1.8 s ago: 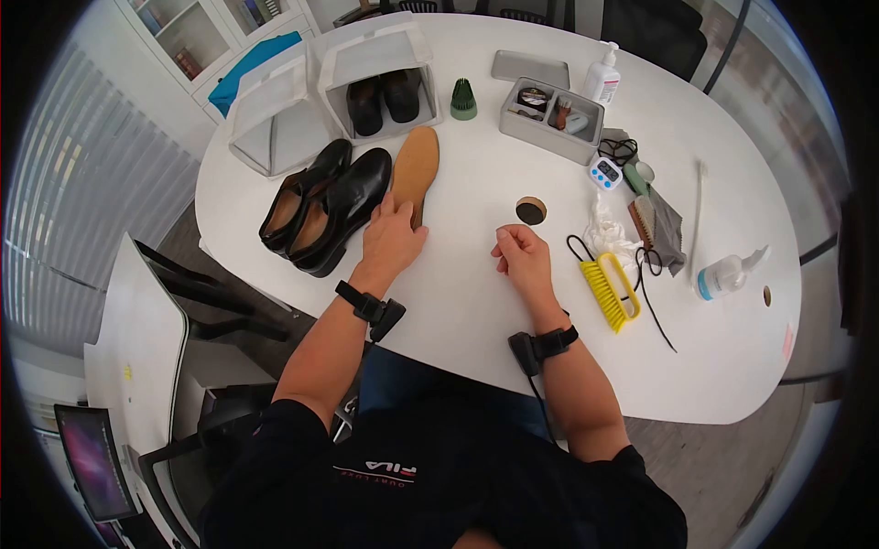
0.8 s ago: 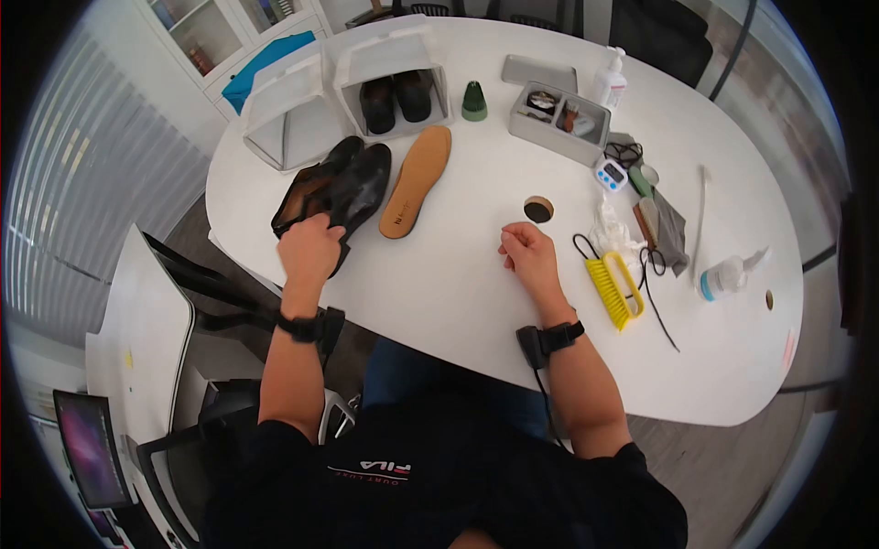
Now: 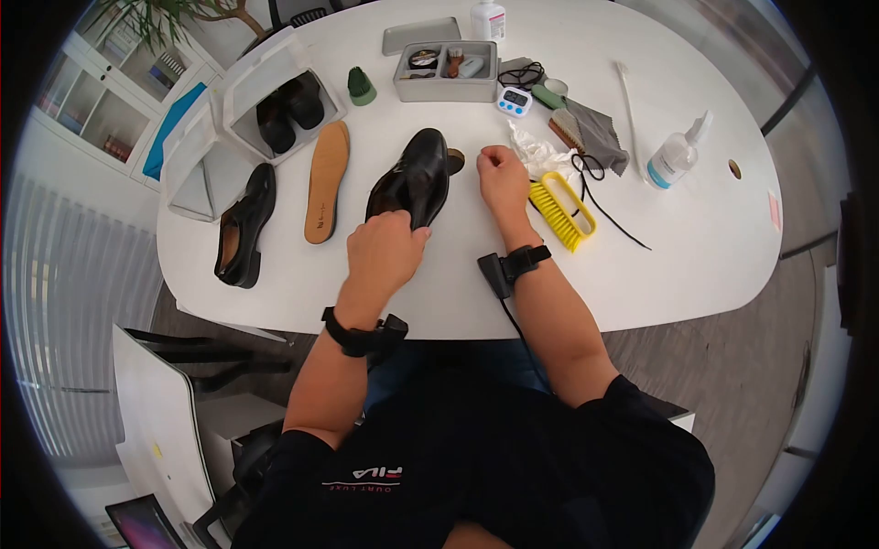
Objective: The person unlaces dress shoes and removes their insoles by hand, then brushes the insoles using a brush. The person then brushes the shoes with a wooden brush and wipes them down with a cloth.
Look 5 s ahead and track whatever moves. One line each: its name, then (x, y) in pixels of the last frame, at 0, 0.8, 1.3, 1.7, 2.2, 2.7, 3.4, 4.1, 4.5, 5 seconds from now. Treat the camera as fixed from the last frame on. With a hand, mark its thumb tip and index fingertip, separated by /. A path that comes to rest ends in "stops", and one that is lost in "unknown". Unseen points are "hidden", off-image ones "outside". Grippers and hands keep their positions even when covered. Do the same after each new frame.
black leather dress shoe: (411, 188) (420, 172) (413, 187) (413, 187) (413, 187) (413, 187) (424, 179) (371, 127) (377, 130) (386, 125)
black shoelace: (591, 178) (589, 170) (599, 133) (590, 23) outside (519, 72) stops
yellow scrub brush: (562, 210) (562, 210) (562, 210) (562, 210) (562, 210) (562, 210) (562, 210) (557, 196) (556, 176) (538, 176)
left hand: (423, 232)/(401, 235) (422, 200)/(398, 209) (347, 187)/(349, 188) (354, 247)/(350, 256) (355, 245)/(349, 255) (353, 243)/(347, 255) (399, 145)/(423, 156) (310, 155)/(337, 129) (327, 155)/(345, 132) (332, 152)/(347, 129)
right hand: (483, 157)/(484, 153) (595, 172)/(597, 175) (619, 119)/(621, 127) outside outside (501, 72)/(506, 78) (458, 254)/(461, 251) (546, 216)/(549, 200) (577, 187)/(581, 179) (618, 131)/(621, 133)

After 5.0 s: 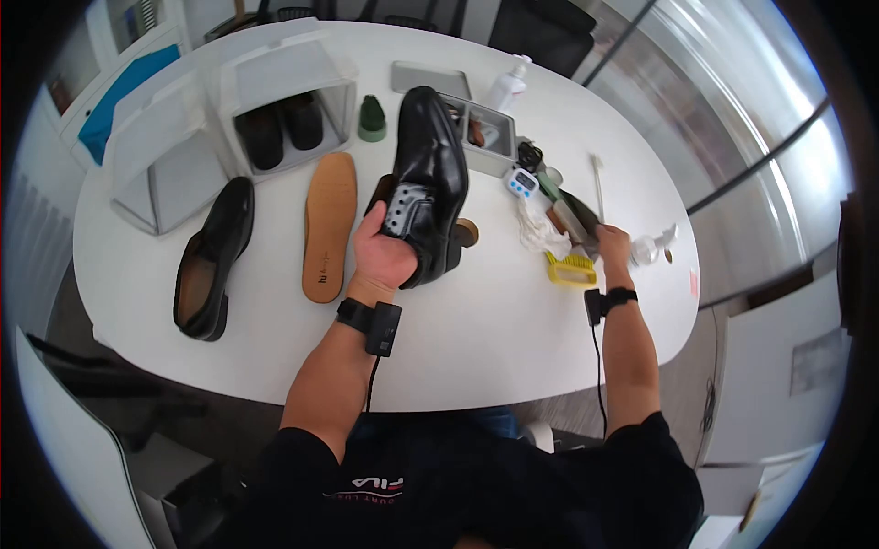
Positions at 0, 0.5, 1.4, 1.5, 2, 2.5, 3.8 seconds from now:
black leather dress shoe: (429, 185) (472, 209) (486, 222) (484, 222) (497, 262) (502, 275) (412, 206)
gray cloth: (582, 224) (510, 230) (519, 229) (508, 240) (543, 245) (558, 234) hidden
left hand: (376, 203)/(401, 180) (435, 233)/(460, 220) (468, 264)/(491, 235) (473, 269)/(493, 234) (498, 307)/(515, 268) (480, 299)/(505, 263) (359, 195)/(388, 185)
right hand: (601, 228)/(600, 228) (468, 267)/(469, 244) (496, 259)/(512, 223) (505, 253)/(520, 216) (558, 233)/(586, 204) (591, 228)/(588, 211) (487, 127)/(498, 132)

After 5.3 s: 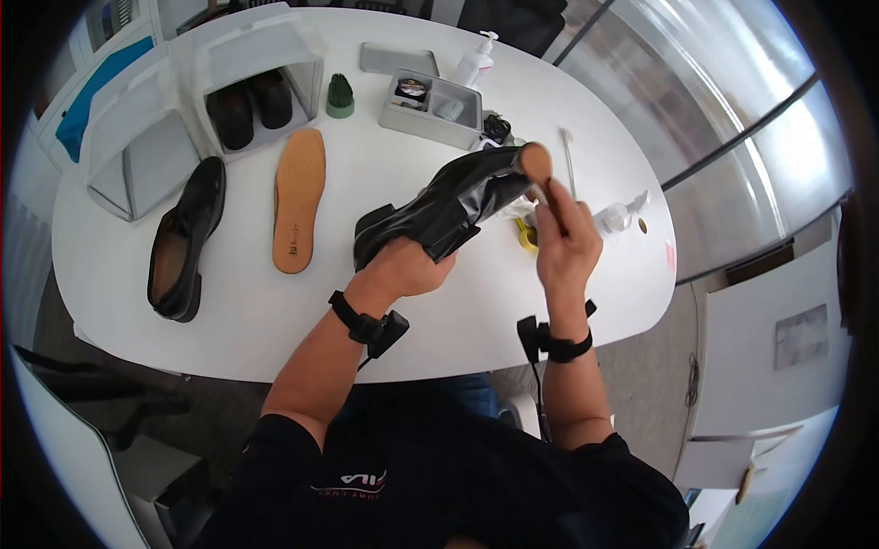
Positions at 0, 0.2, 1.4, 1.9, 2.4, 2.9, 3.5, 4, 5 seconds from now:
black leather dress shoe: (439, 209) (445, 224) (425, 271) (425, 250) (430, 244) (422, 229) (423, 251) (422, 251) (436, 244)
round-headed wooden brush: (541, 176) (515, 213) (502, 239) (528, 220) (530, 228) (483, 234) (398, 289) (404, 274) (487, 215)
left hand: (452, 246)/(462, 219) (454, 259)/(470, 234) (448, 293)/(456, 268) (443, 286)/(434, 259) (444, 281)/(427, 251) (444, 265)/(425, 263) (420, 315)/(413, 317) (417, 305)/(411, 307) (439, 290)/(442, 252)
right hand: (538, 210)/(549, 181) (515, 249)/(522, 219) (498, 260)/(503, 240) (519, 238)/(528, 221) (522, 244)/(526, 229) (478, 258)/(487, 233) (422, 310)/(409, 282) (420, 299)/(410, 271) (490, 247)/(493, 215)

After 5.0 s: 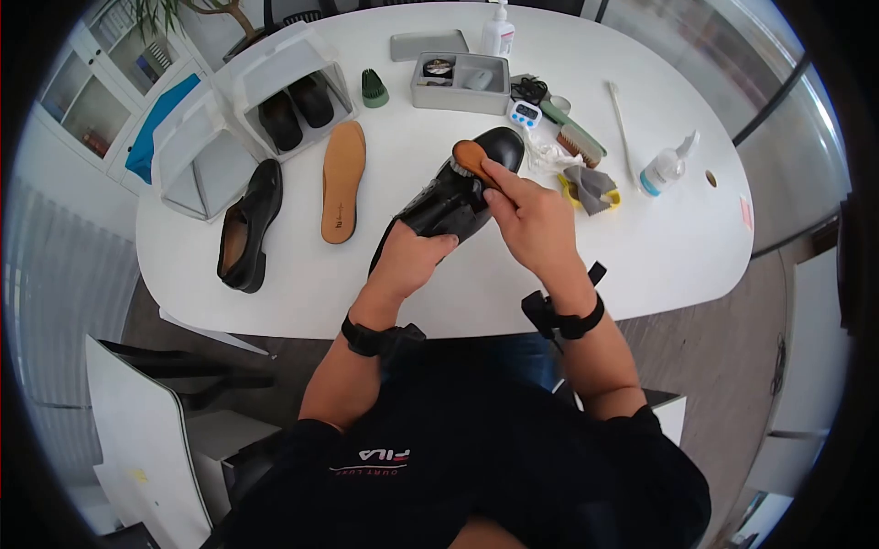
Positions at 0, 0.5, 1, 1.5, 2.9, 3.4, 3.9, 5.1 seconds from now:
black leather dress shoe: (446, 200) (440, 179) (434, 187) (419, 191) (410, 187) (438, 201) (447, 215) (386, 172)
round-headed wooden brush: (479, 165) (454, 197) (480, 191) (441, 259) (568, 73) (498, 168) (514, 148) (447, 263)
left hand: (452, 244)/(455, 208) (459, 243)/(457, 206) (435, 238)/(438, 187) (378, 204)/(395, 184) (375, 204)/(391, 182) (392, 201)/(420, 182) (414, 226)/(424, 198) (332, 168)/(356, 139)
right hand: (489, 196)/(488, 164) (469, 232)/(465, 198) (481, 236)/(483, 196) (465, 285)/(453, 261) (572, 93)/(574, 79) (504, 208)/(501, 175) (517, 193)/(518, 153) (464, 292)/(455, 265)

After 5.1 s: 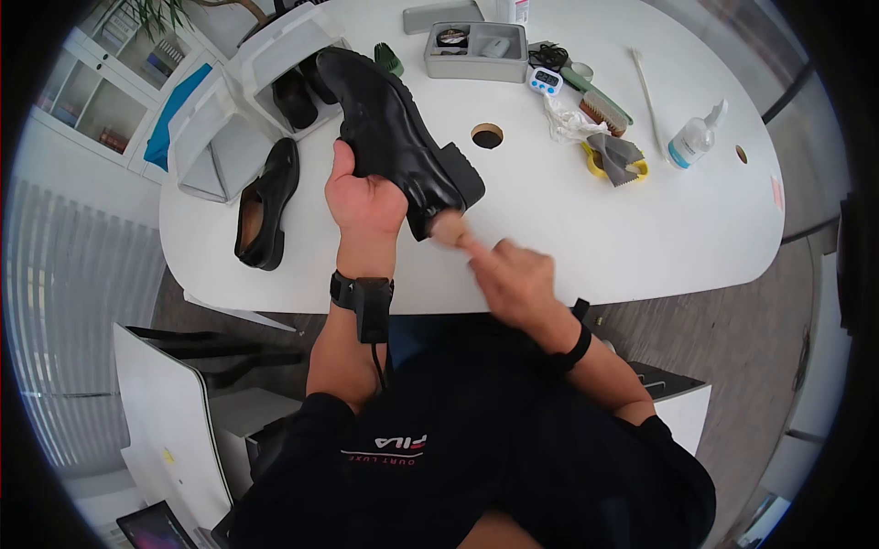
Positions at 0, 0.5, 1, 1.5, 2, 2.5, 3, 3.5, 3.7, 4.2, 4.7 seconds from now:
black leather dress shoe: (394, 143) (397, 139) (445, 168) (467, 198) (465, 225) (473, 222) (469, 222) (464, 206) (461, 110) (424, 45) (434, 46)
round-headed wooden brush: (459, 235) (459, 240) (527, 151) (436, 227) (491, 187) (400, 262) (533, 170) (533, 164) (530, 94) (471, 24) (451, 50)
left hand: (338, 142)/(361, 111) (341, 139)/(362, 107) (475, 188)/(465, 162) (495, 241)/(500, 230) (488, 263)/(492, 248) (491, 238)/(493, 219) (497, 238)/(503, 215) (488, 241)/(494, 222) (466, 142)/(466, 131) (435, 71)/(432, 45) (442, 80)/(442, 61)
right hand: (478, 264)/(467, 236) (476, 267)/(468, 239) (537, 192)/(542, 152) (472, 250)/(453, 214) (505, 211)/(494, 182) (428, 280)/(409, 255) (540, 196)/(539, 170) (541, 188)/(541, 161) (537, 120)/(539, 95) (481, 53)/(475, 27) (468, 71)/(461, 48)

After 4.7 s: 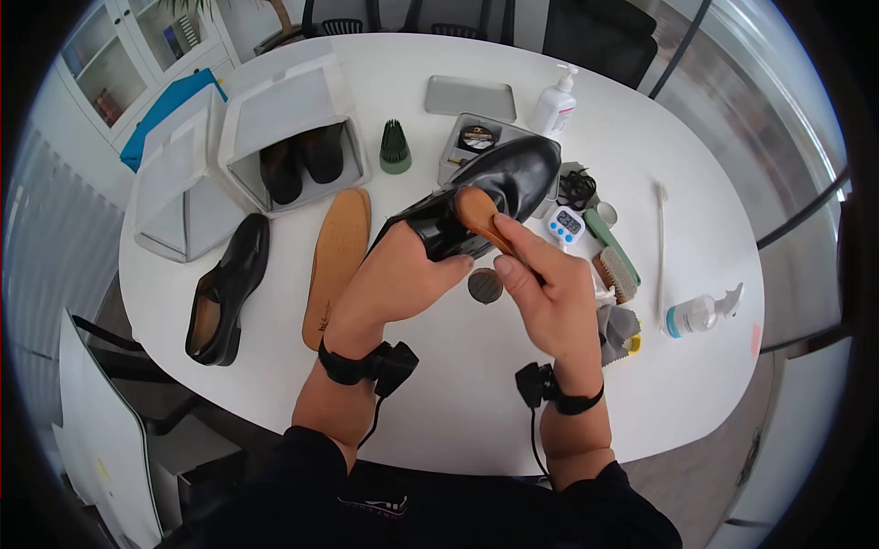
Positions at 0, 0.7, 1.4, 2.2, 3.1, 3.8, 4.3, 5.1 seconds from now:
black leather dress shoe: (466, 200) (459, 192) (421, 159) (369, 175) (330, 203) (390, 211) (440, 216) (583, 361)
round-headed wooden brush: (488, 222) (472, 247) (499, 218) (420, 290) (392, 328) (494, 307) (544, 289) (659, 258)
left hand: (463, 260)/(470, 223) (478, 286)/(475, 203) (365, 192)/(406, 142) (311, 173)/(335, 143) (264, 183)/(291, 151) (314, 182)/(353, 156) (434, 203)/(475, 203) (509, 348)/(543, 336)
right hand: (500, 264)/(501, 223) (496, 281)/(495, 235) (484, 277)/(497, 226) (458, 310)/(445, 264) (419, 327)/(409, 313) (482, 287)/(472, 277) (504, 288)/(499, 276) (599, 238)/(604, 231)

